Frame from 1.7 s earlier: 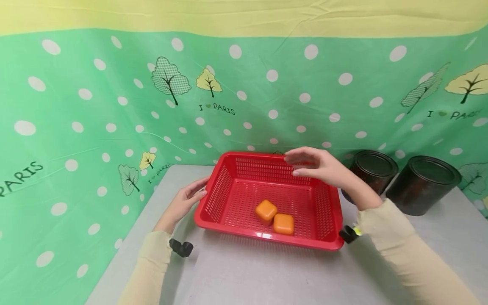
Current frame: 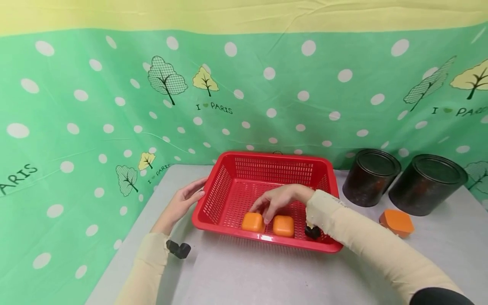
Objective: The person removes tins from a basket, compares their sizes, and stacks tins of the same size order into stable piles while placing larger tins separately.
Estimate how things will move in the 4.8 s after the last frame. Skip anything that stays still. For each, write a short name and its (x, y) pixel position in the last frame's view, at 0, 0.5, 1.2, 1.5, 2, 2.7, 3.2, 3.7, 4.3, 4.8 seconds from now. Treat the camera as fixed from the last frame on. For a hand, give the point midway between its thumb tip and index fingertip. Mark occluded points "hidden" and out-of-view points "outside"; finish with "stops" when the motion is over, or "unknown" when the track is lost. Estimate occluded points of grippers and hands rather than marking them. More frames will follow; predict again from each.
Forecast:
small orange square tin: (253, 222) (250, 222) (247, 205) (251, 195) (286, 191) (348, 199) (390, 212) (402, 217) (407, 218) (407, 218)
right hand: (254, 220) (249, 221) (243, 203) (248, 192) (282, 187) (347, 194) (384, 208) (396, 214) (402, 214) (401, 204)

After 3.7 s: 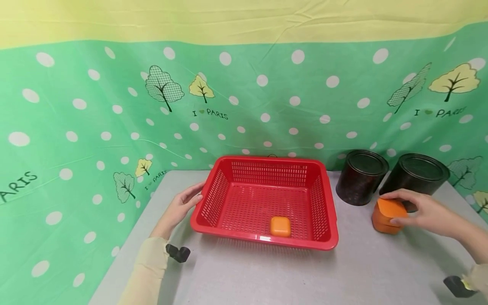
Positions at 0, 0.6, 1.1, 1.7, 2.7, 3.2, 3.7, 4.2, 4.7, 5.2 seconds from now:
small orange square tin: (281, 226) (281, 226) (281, 226) (281, 226) (281, 226) (281, 226) (280, 227) (274, 228) (272, 225) (268, 206)
right hand: (385, 211) (391, 210) (389, 201) (367, 196) (282, 173) (256, 202) (268, 226) (273, 226) (267, 221) (258, 206)

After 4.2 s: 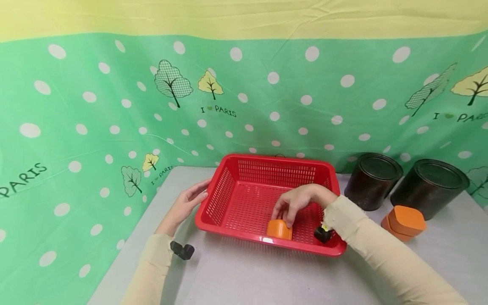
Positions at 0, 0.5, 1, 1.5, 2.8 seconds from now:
small orange square tin: (279, 230) (277, 227) (274, 207) (269, 189) (339, 172)
right hand: (278, 227) (273, 223) (264, 207) (260, 189) (332, 168)

